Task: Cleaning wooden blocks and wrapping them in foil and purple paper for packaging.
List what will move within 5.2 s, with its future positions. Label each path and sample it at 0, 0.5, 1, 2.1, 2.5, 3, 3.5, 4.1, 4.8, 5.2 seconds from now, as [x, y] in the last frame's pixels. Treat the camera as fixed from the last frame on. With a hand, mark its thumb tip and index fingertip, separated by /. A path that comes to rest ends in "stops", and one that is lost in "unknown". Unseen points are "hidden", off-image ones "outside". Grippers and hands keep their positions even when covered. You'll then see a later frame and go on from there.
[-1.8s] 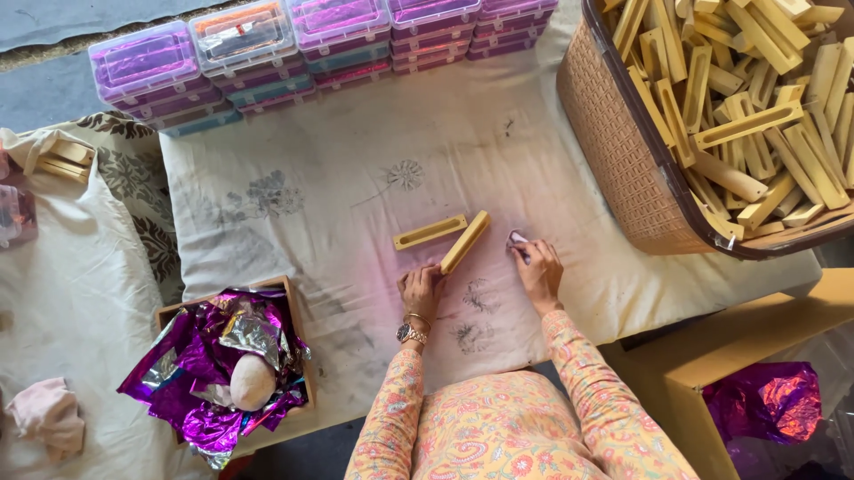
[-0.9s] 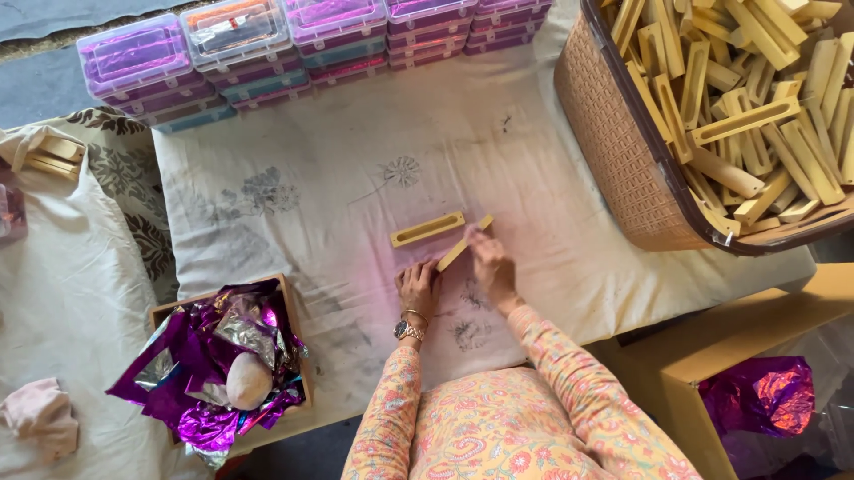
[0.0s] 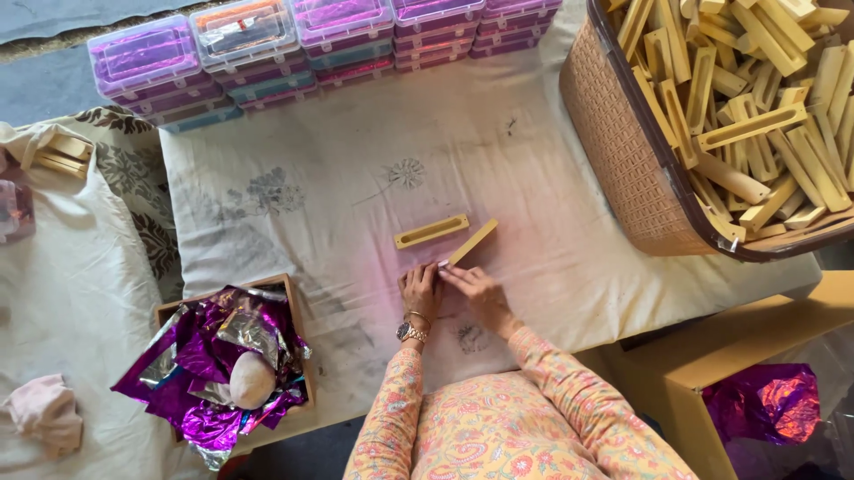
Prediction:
small pinkish-white cleaning cloth: [444, 268] [452, 263] [480, 234] [488, 230] [444, 264] [453, 262] [479, 239] [489, 233] [459, 254] [481, 238]
right hand: [467, 283]/[443, 268] [472, 277]/[451, 262] [495, 248]/[481, 233] [498, 245]/[484, 227] [468, 281]/[447, 260] [473, 277]/[456, 263] [494, 257]/[479, 241] [502, 250]/[489, 234] [479, 272]/[461, 257] [494, 256]/[477, 243]

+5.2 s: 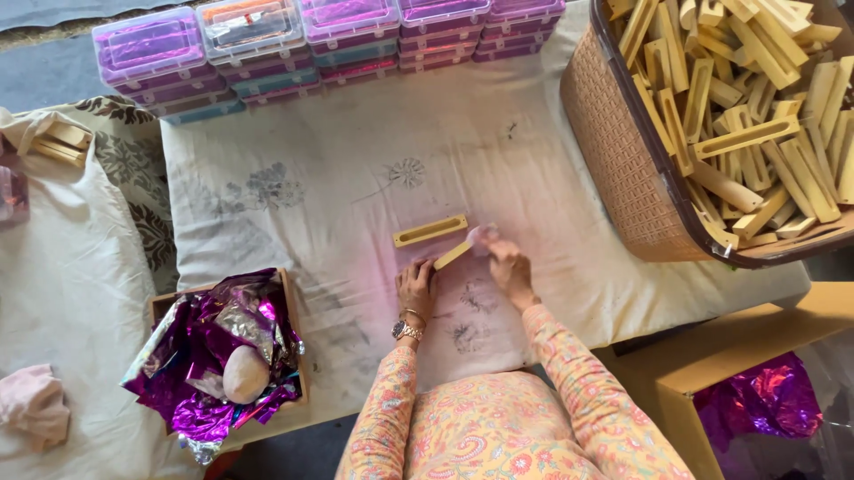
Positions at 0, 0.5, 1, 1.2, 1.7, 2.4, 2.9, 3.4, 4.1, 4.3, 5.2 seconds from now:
small pinkish-white cleaning cloth: [479, 237] [450, 256] [452, 258] [489, 237] [467, 244] [490, 230] [475, 239] [446, 259] [466, 244] [487, 230] [449, 257]
right hand: [492, 255]/[475, 242] [472, 270]/[450, 254] [456, 281]/[443, 259] [500, 252]/[484, 235] [491, 263]/[470, 238] [506, 250]/[490, 227] [496, 262]/[478, 240] [463, 281]/[445, 260] [485, 262]/[467, 240] [499, 249]/[481, 222] [468, 277]/[439, 254]

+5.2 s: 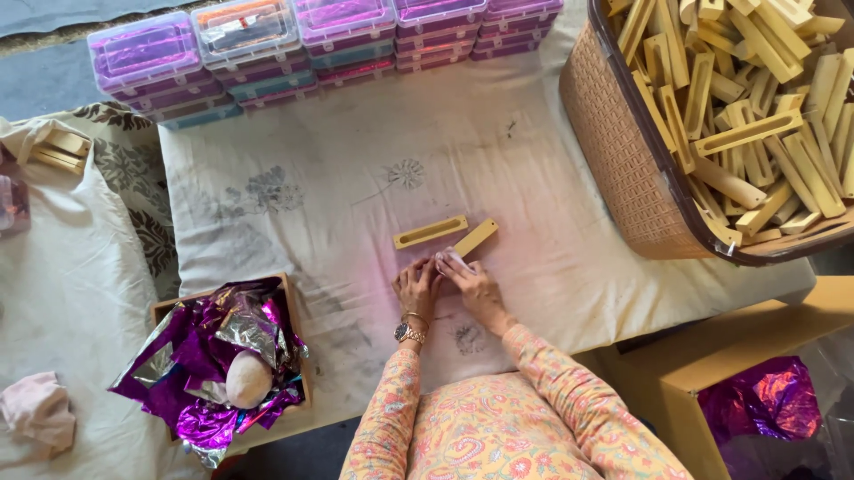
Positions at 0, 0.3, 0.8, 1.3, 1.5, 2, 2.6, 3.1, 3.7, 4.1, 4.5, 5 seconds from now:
slotted yellow wooden block: [468, 243] [465, 246] [465, 248] [467, 251] [465, 251] [497, 225] [509, 220] stops
slotted yellow wooden block: [430, 232] [430, 232] [430, 232] [430, 232] [430, 232] [430, 232] [430, 232] [444, 231] [464, 245] stops
small pinkish-white cleaning cloth: [450, 260] [488, 225] [486, 237] [477, 242] [483, 239] [515, 232] [513, 253] [516, 257] [442, 262] [467, 242] [480, 226] [457, 240]
left hand: [443, 275]/[432, 257] [446, 273]/[432, 256] [444, 277]/[434, 260] [437, 277]/[433, 269] [436, 276]/[433, 266] [439, 274]/[428, 261] [431, 266]/[426, 255] [425, 256]/[419, 241] [426, 269]/[435, 272] stops
right hand: [470, 279]/[440, 257] [499, 249]/[478, 223] [492, 259]/[475, 237] [492, 264]/[468, 242] [492, 257]/[472, 235] [516, 231]/[517, 216] [498, 274]/[506, 261] [514, 267]/[510, 255] [451, 283]/[442, 276] [467, 258]/[459, 244] [481, 248]/[470, 233] [464, 259]/[461, 249]

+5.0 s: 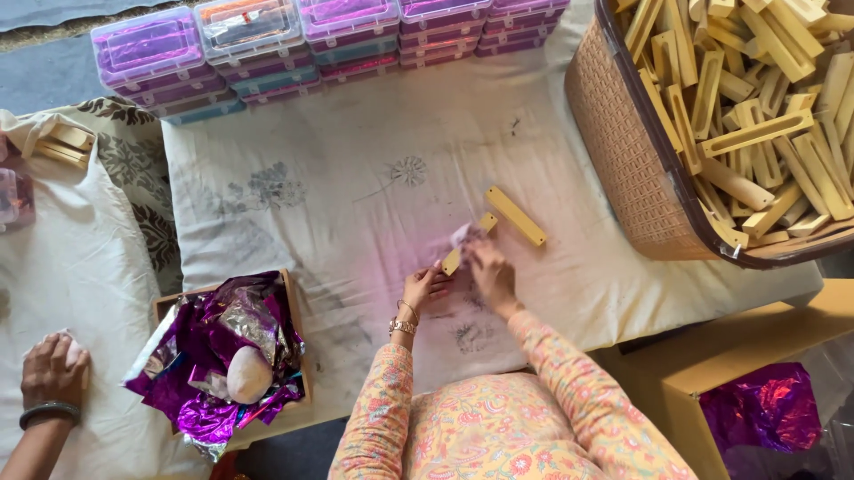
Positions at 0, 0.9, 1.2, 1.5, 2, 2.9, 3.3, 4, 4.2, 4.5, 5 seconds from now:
small pinkish-white cleaning cloth: [464, 236] [471, 233] [443, 264] [476, 227] [476, 225] [449, 259] [486, 213] [498, 252] [500, 262] [491, 237] [481, 221]
right hand: [471, 255]/[468, 245] [481, 253]/[469, 233] [465, 276]/[448, 259] [485, 242]/[475, 228] [480, 235]/[473, 224] [466, 272]/[453, 261] [491, 227]/[482, 213] [505, 254]/[498, 243] [487, 278]/[488, 264] [492, 247]/[490, 226] [485, 237]/[476, 220]

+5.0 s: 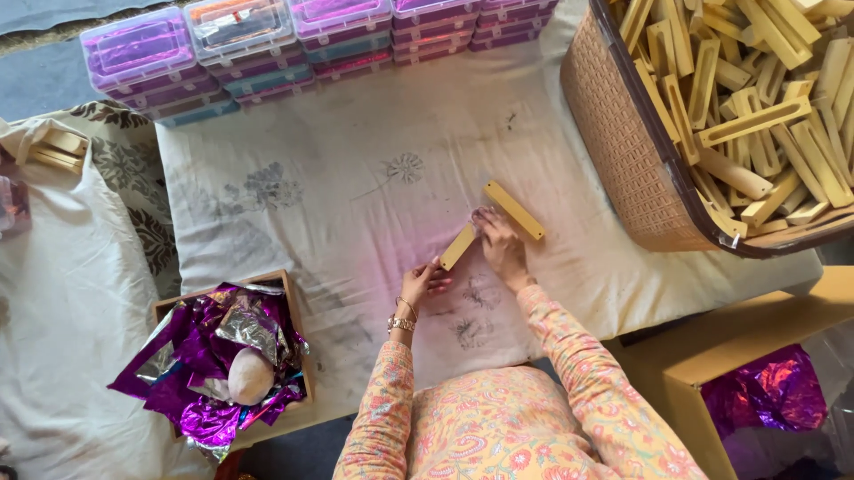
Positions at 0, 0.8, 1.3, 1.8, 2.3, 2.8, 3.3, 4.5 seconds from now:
small pinkish-white cleaning cloth: [479, 217] [460, 248] [484, 216] [477, 225] [449, 258] [461, 244] [481, 212] [485, 210]
right hand: [483, 234]/[473, 217] [470, 266]/[454, 245] [492, 232]/[479, 211] [489, 246]/[468, 224] [467, 273]/[449, 254] [479, 261]/[458, 237] [491, 231]/[476, 210] [492, 229]/[480, 209]

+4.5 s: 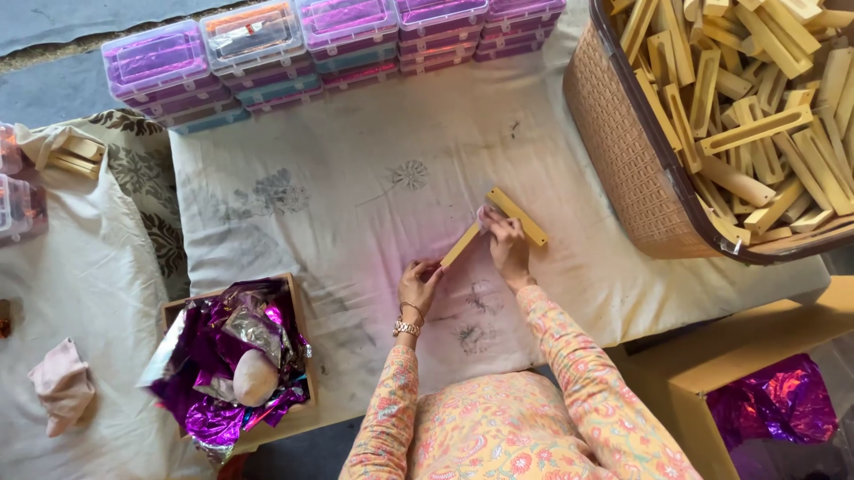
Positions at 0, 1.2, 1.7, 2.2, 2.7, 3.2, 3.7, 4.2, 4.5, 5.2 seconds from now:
small pinkish-white cleaning cloth: [484, 216] [476, 225] [459, 250] [450, 256] [475, 234] [486, 219] [466, 241] [451, 257] [487, 219] [467, 240]
right hand: [492, 234]/[480, 215] [489, 246]/[471, 226] [477, 268]/[452, 249] [470, 274]/[447, 253] [485, 254]/[467, 235] [495, 236]/[479, 217] [483, 254]/[460, 238] [468, 273]/[446, 255] [495, 235]/[478, 216] [477, 251]/[465, 234]

